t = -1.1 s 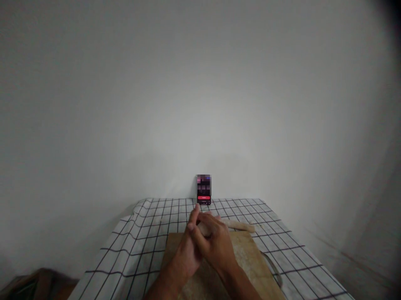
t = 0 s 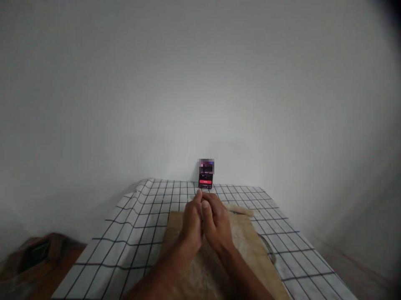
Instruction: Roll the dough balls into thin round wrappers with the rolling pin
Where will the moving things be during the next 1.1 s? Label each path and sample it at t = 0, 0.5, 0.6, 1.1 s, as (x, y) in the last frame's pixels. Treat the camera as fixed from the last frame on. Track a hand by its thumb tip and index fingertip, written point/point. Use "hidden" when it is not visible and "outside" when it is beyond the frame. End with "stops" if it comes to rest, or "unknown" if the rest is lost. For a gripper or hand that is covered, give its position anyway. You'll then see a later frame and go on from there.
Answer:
pale dough ball: hidden (209, 214) (209, 214) (216, 238)
right hand: (206, 205)/(195, 201) (225, 194)/(207, 195) (223, 193)/(204, 195) (248, 184)/(236, 183)

